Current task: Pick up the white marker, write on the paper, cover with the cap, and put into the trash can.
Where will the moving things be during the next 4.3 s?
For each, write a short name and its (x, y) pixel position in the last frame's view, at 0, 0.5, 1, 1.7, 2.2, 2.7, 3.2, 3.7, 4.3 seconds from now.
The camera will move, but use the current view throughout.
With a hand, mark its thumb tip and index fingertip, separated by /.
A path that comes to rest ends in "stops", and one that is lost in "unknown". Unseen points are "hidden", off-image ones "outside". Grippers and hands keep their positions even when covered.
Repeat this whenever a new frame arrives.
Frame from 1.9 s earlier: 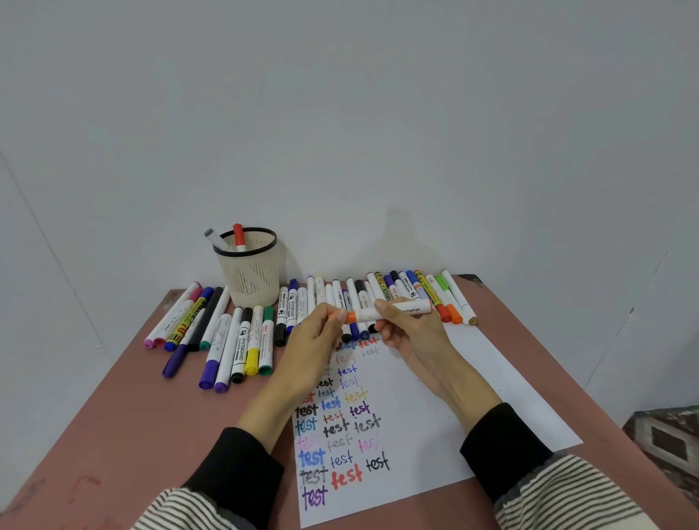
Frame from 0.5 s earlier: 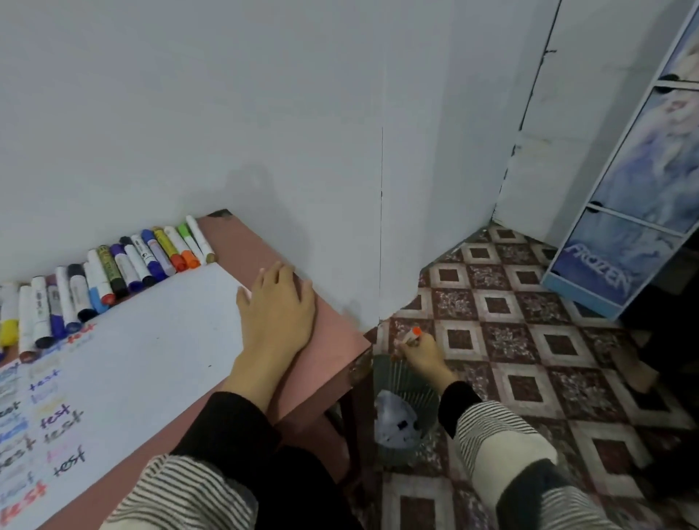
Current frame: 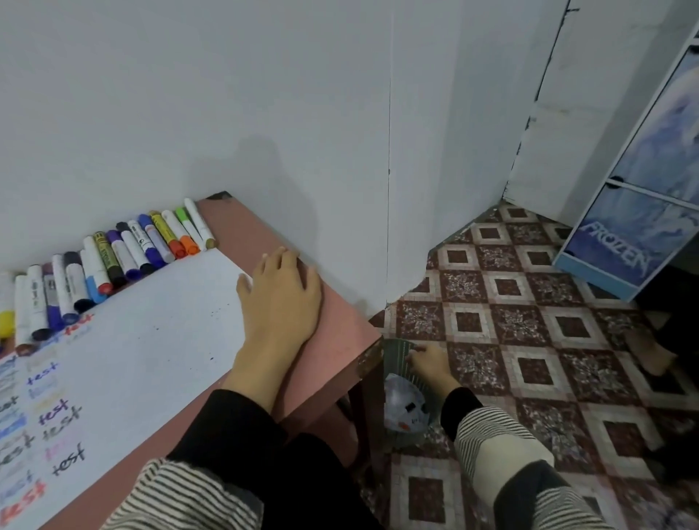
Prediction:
white marker with olive end: (200, 223) (200, 223) (200, 223) (187, 211) (105, 201) (109, 215) (79, 271) (82, 289) (110, 254)
small white marker cap: hidden hidden hidden hidden hidden (88, 268) (21, 310) (38, 335) outside
left hand: (308, 264)/(296, 253) (194, 266)/(197, 258) (0, 334)/outside (25, 324)/(15, 302) (5, 318)/(8, 297) outside (27, 321)/(29, 290) (52, 322)/(42, 344) outside
right hand: (414, 356)/(412, 365) (316, 220)/(311, 225) (176, 222)/(162, 231) (193, 226)/(213, 216) (111, 215)/(99, 225) (79, 241)/(77, 241) (47, 253)/(60, 267) (70, 276)/(72, 273) (59, 228)/(38, 268)

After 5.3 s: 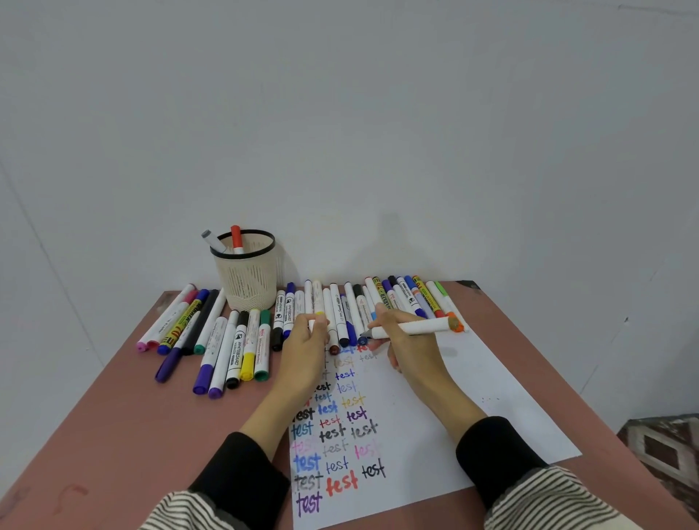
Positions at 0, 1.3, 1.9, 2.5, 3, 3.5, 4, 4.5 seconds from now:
white marker with olive end: (413, 328) (410, 323) (411, 323) (437, 315) (421, 312) (402, 323) (396, 318) (398, 318)
small white marker cap: (311, 326) (312, 325) (312, 326) (308, 318) (331, 317) (353, 332) (346, 326) (348, 329)
left hand: (321, 310)/(328, 319) (322, 311)/(329, 316) (323, 310)/(329, 317) (321, 300)/(332, 301) (341, 316)/(339, 306) (360, 333)/(363, 321) (352, 331)/(357, 316) (353, 333)/(358, 318)
right hand: (378, 303)/(368, 327) (378, 329)/(386, 339) (381, 326)/(387, 339) (395, 290)/(401, 313) (416, 290)/(406, 304) (399, 300)/(400, 309) (393, 296)/(400, 312) (393, 297)/(407, 314)

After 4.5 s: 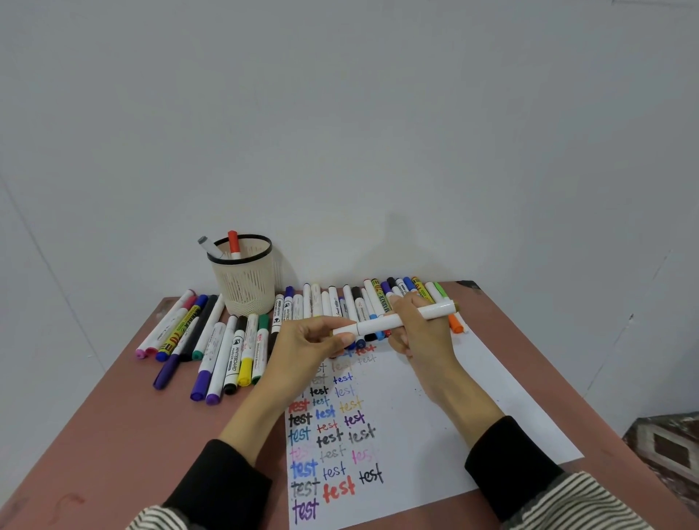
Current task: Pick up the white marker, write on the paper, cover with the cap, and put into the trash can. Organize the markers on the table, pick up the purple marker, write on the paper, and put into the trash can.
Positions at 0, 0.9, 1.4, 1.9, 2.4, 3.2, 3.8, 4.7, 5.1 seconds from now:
white marker with olive end: (395, 320) (597, 334) outside outside hidden hidden hidden hidden hidden
small white marker cap: (345, 332) (519, 337) outside hidden hidden hidden hidden hidden hidden
pair of pink-capped and yellow-blue markers: (174, 326) (174, 326) hidden hidden hidden (177, 314) (166, 316) (346, 331) (374, 315)
left hand: (350, 336)/(355, 321) (503, 360)/(490, 332) (612, 413)/(563, 373) (611, 412)/(570, 384) (462, 341)/(463, 332) (174, 316)/(167, 300) (167, 335)/(150, 330) (329, 330)/(328, 301) (309, 345)/(317, 298)
right hand: (390, 300)/(403, 316) (630, 303)/(613, 324) outside outside (605, 351)/(584, 332) (315, 340)/(328, 303) (315, 345)/(327, 306) (374, 337)/(393, 266) (401, 325)/(404, 322)

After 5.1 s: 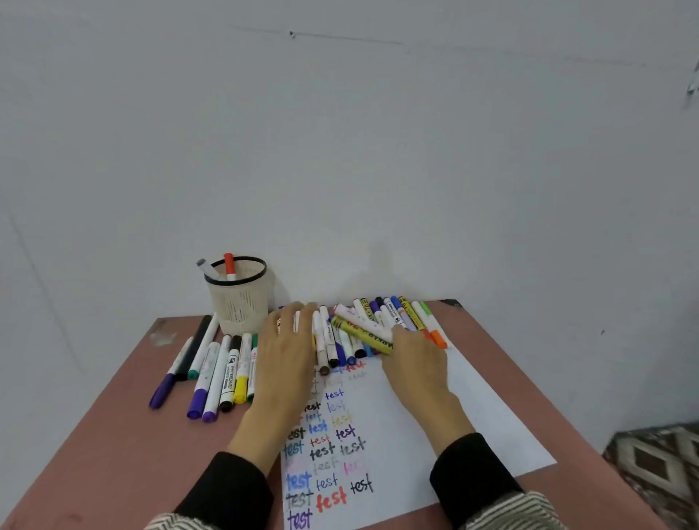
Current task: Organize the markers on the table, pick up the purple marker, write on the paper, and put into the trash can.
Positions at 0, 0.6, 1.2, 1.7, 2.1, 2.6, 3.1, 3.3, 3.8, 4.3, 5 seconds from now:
pair of pink-capped and yellow-blue markers: (364, 332) (446, 312) (446, 322) (453, 331) stops
pair of black and teal-ended white markers: (199, 346) (199, 346) (199, 346) (199, 346) (200, 342) (201, 336) (190, 342) (180, 339) (174, 338) (183, 342) (232, 286)
thick white marker with purple cap: (204, 379) (204, 379) (204, 379) (204, 379) (204, 379) (204, 379) (204, 379) (204, 379) (204, 379) (188, 387) (270, 315)
slim white and purple marker: (171, 374) (171, 374) (171, 374) (171, 374) (171, 374) hidden hidden hidden hidden hidden (241, 363)
purple marker cap: (162, 391) (162, 391) (162, 391) (162, 391) (162, 391) hidden hidden hidden hidden hidden (244, 375)
left hand: (301, 362)/(309, 317) (330, 346)/(317, 334) (330, 344)/(318, 333) (305, 333)/(299, 324) (214, 331)/(214, 326) (208, 345)/(182, 338) (187, 356)/(160, 346) (176, 358)/(161, 354) (196, 346)/(163, 358) (206, 354)/(171, 366) (269, 286)/(263, 305)
right hand: (389, 342)/(391, 339) (444, 317)/(452, 324) (429, 318)/(444, 307) (389, 322)/(400, 301) (332, 359)/(363, 315) (331, 361)/(346, 325) (331, 359)/(346, 326) (332, 358)/(346, 326) (332, 357)/(346, 326) (333, 357)/(345, 327) (339, 335)/(333, 333)

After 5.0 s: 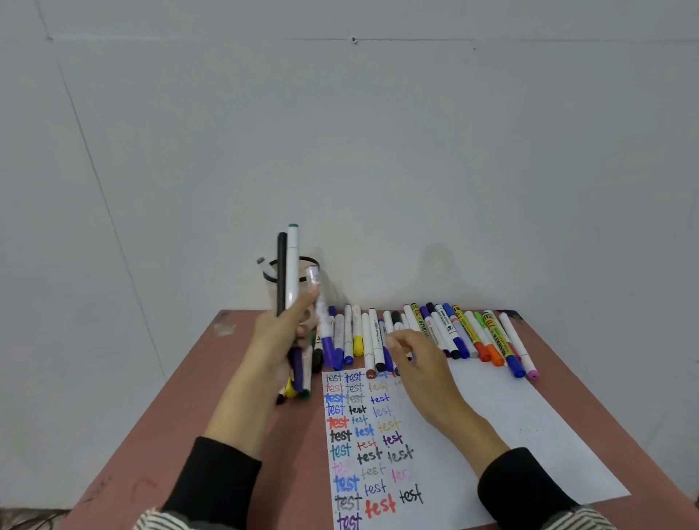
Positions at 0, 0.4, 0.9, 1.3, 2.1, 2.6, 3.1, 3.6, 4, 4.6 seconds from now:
pair of black and teal-ended white markers: (287, 285) (329, 296) (332, 305) (368, 314) (416, 314) (389, 324) (379, 325) (388, 335) stops
thick white marker with purple cap: (322, 315) (364, 327) (442, 325) (434, 324) stops
slim white and purple marker: (296, 361) (347, 371) (336, 380) (333, 355) (327, 309) (319, 320) (323, 322) (337, 324) (337, 319) (402, 340)
purple marker cap: (297, 372) (347, 383) (334, 392) hidden hidden hidden hidden hidden hidden hidden
left hand: (323, 287)/(316, 305) (360, 299)/(348, 314) (339, 303)/(353, 319) (371, 326)/(371, 344) (326, 317)/(329, 317) (321, 330)/(326, 306) (321, 331)/(330, 325) (340, 319)/(337, 321) (332, 326)/(335, 335) (389, 348)/(379, 360)
right hand: (388, 339)/(382, 337) (376, 345)/(372, 348) (446, 341)/(450, 337) (445, 334)/(458, 291) (424, 332)/(426, 321) (391, 341)/(397, 318) (376, 326)/(386, 305) (391, 364)/(399, 338) (388, 357)/(391, 376) (432, 308)/(408, 313)

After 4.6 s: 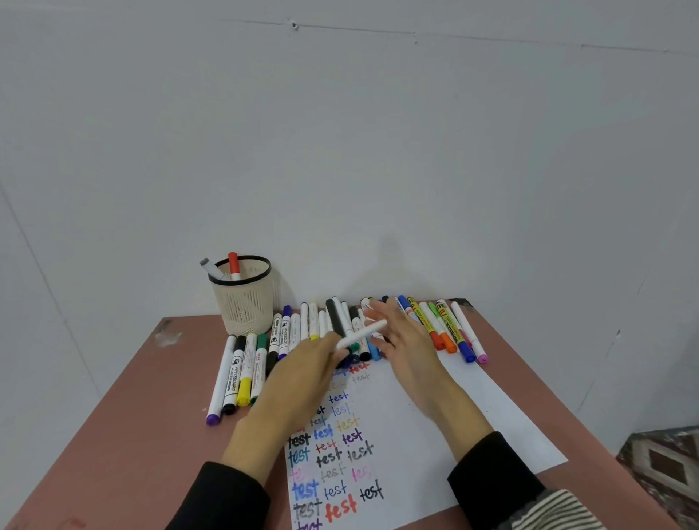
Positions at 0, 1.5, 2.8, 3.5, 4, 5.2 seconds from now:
slim white and purple marker: (357, 337) (404, 349) (389, 358) (393, 355) (399, 354) (391, 338)
purple marker cap: hidden (297, 335) (309, 342) (309, 344) (310, 344) (334, 337)
left hand: (345, 345)/(336, 358) (301, 343)/(308, 313) (315, 340)/(320, 337) (317, 339)/(321, 337) (318, 340)/(322, 338) (328, 335)/(340, 332)
right hand: (386, 301)/(364, 308) (373, 326)/(370, 350) (364, 351)/(375, 372) (370, 349)/(381, 369) (374, 342)/(383, 368) (378, 330)/(385, 336)

